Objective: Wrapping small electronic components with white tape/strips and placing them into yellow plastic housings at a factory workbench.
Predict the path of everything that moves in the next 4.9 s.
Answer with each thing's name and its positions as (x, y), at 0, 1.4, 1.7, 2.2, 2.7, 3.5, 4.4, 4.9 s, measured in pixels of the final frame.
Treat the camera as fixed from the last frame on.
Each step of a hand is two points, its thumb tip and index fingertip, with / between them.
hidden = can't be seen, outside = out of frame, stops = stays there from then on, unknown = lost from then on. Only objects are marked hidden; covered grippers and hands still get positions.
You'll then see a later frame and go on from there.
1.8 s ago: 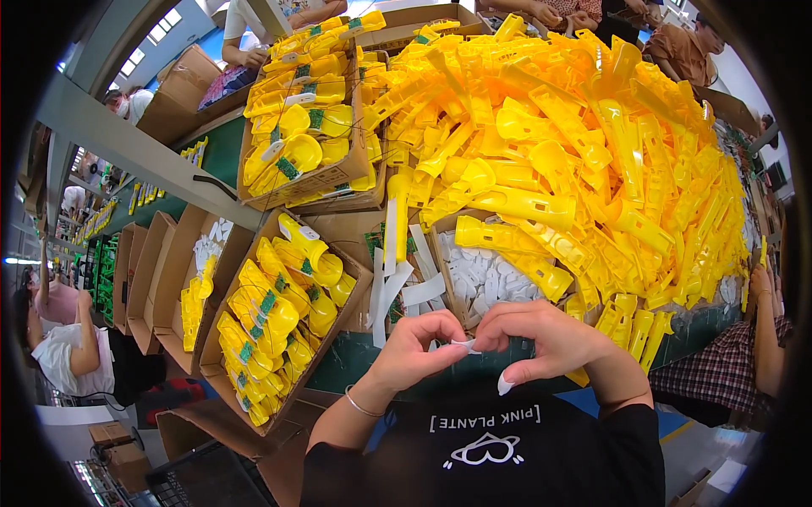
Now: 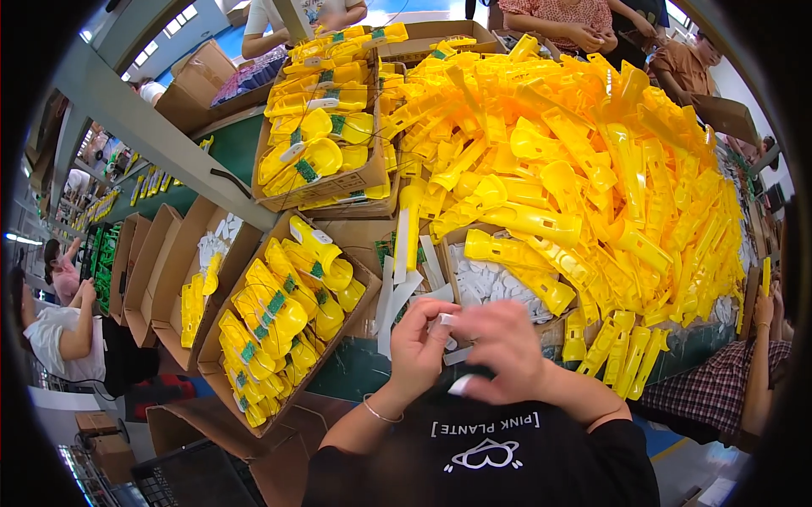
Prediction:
short white backing strip: (434, 295) (434, 295) (434, 295) (434, 295) (434, 295) (430, 307) (444, 327) (432, 320)
left hand: (450, 320)/(452, 312) (433, 332)/(438, 311) (442, 330)/(439, 322) (388, 326)/(387, 307) (363, 350)/(375, 355) (383, 344)/(388, 340) (394, 335)/(396, 325) (384, 339)/(390, 330)
right hand: (458, 383)/(476, 361) (447, 387)/(463, 370) (455, 381)/(469, 366) (506, 323)/(515, 310) (512, 317)/(510, 298) (459, 312)/(449, 298) (473, 318)/(463, 309) (466, 314)/(459, 298)

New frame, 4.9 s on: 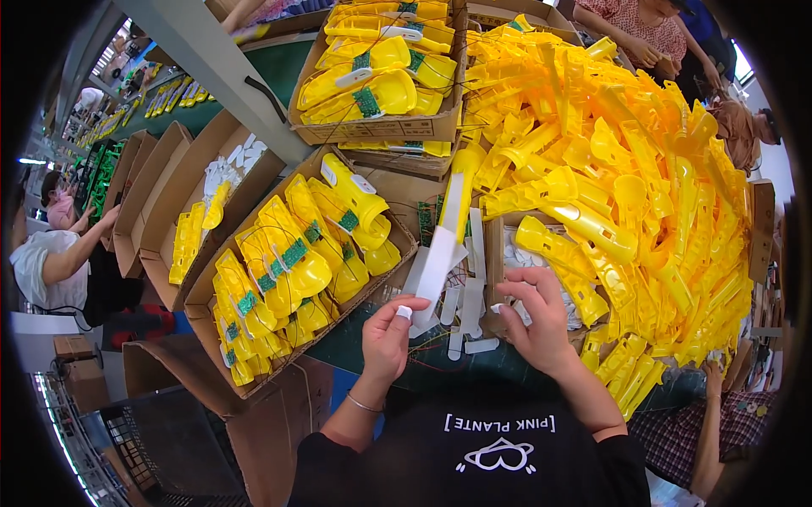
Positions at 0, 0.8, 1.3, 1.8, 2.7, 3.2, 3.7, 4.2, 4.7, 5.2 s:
white adhesive tape strip: (477, 241) (477, 241) (477, 241) (477, 241) (498, 237) (489, 354) (499, 373) (502, 391) (529, 393) (529, 389)
curling white backing strip: (435, 267) (366, 285) (417, 272) (415, 284) (410, 277) stops
long white backing strip: (452, 203) (453, 207) (494, 303) (470, 331) (470, 331) hidden hidden hidden hidden hidden
left hand: (410, 315)/(418, 306) (376, 334)/(370, 320) (413, 313)/(419, 296) (413, 317)/(408, 301) (464, 298)/(473, 271) (511, 323)/(498, 354) (520, 344)/(494, 382) (523, 350)/(513, 364) (515, 380)/(519, 367) (512, 377)/(518, 368)
right hand: (508, 306)/(507, 289) (462, 257)/(456, 244) (505, 240)/(500, 235) (480, 224)/(480, 210) (548, 254)/(554, 246) (553, 320)/(565, 305) (544, 345)/(562, 354) (541, 355)/(562, 362) (534, 373)/(556, 377) (530, 369)/(555, 374)

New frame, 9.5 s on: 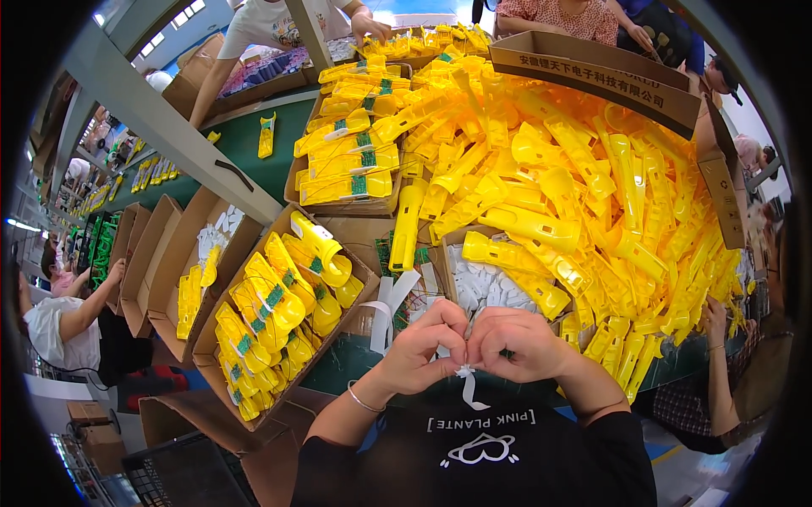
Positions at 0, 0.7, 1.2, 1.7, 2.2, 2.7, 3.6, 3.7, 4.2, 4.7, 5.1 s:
white adhesive tape strip: (469, 389) (441, 342) (368, 320) (444, 335) (507, 329) (535, 326) (535, 354) (535, 354) (535, 361) (533, 364) (541, 366)
left hand: (465, 369)/(460, 360) (414, 339)/(404, 340) (330, 322)/(310, 324) (424, 344)/(419, 339) (485, 366)/(486, 355) (524, 335)/(519, 319) (548, 333)/(537, 320) (547, 334)/(536, 321) (553, 339)/(540, 326) (552, 342)/(542, 328) (558, 341)/(548, 329)
right hand: (476, 359)/(493, 360) (520, 341)/(539, 344) (536, 336)/(545, 335) (546, 336)/(560, 316) (514, 324)/(524, 336) (537, 318)/(534, 337) (592, 292)/(553, 348) (584, 295)/(548, 351) (565, 317)/(556, 349) (585, 327)/(562, 356) (577, 326)/(561, 345)

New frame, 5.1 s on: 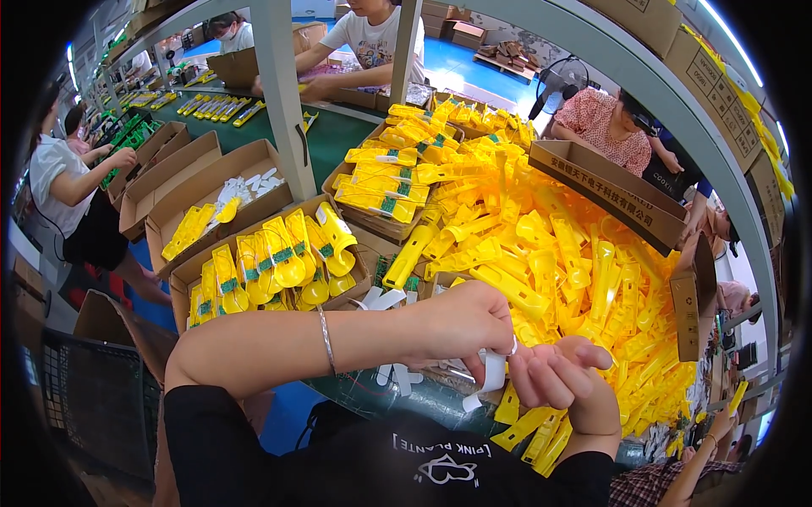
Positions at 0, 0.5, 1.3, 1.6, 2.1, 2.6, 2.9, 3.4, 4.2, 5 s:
white adhesive tape strip: (494, 371) (492, 367) (488, 357) (471, 352) (496, 400) (500, 379) (502, 357) (489, 320) (499, 349) (498, 344)
left hand: (514, 348)/(507, 342) (517, 344)/(508, 338) (495, 315)/(496, 313) (434, 318)/(472, 297) (497, 369)/(536, 336) (496, 355)/(520, 332) (482, 334)/(509, 305) (465, 338)/(473, 292) (467, 374)/(467, 356) (487, 359)/(451, 348)
right hand: (530, 347)/(513, 361) (545, 348)/(514, 367) (524, 357)/(496, 369) (534, 344)/(490, 377) (518, 349)/(543, 351) (514, 334)/(540, 334) (517, 327)/(537, 329) (511, 321)/(526, 317) (517, 326)/(529, 323) (508, 336)/(515, 332)

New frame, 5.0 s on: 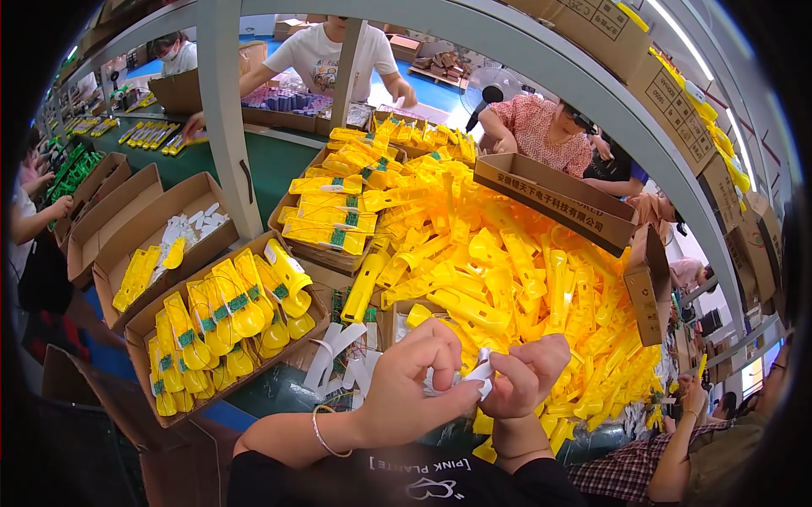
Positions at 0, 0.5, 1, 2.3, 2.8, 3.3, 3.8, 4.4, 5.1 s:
white adhesive tape strip: (477, 374) (467, 375) (478, 382) (479, 392) (476, 391) (470, 395) (457, 378) (461, 382) (446, 399)
left hand: (469, 390)/(434, 388) (471, 381)/(435, 372) (457, 385)/(438, 373) (456, 396)/(451, 380) (453, 396)/(451, 378) (451, 396)/(452, 373) (420, 379)/(431, 347) (440, 392)/(439, 382) (429, 404)/(434, 388)
right hand: (483, 363)/(492, 360) (475, 369)/(495, 371) (476, 375)/(504, 374) (465, 385)/(476, 372) (475, 386)/(480, 369) (461, 387)/(470, 356) (463, 378)/(455, 341) (474, 372)/(439, 342) (443, 396)/(424, 353)

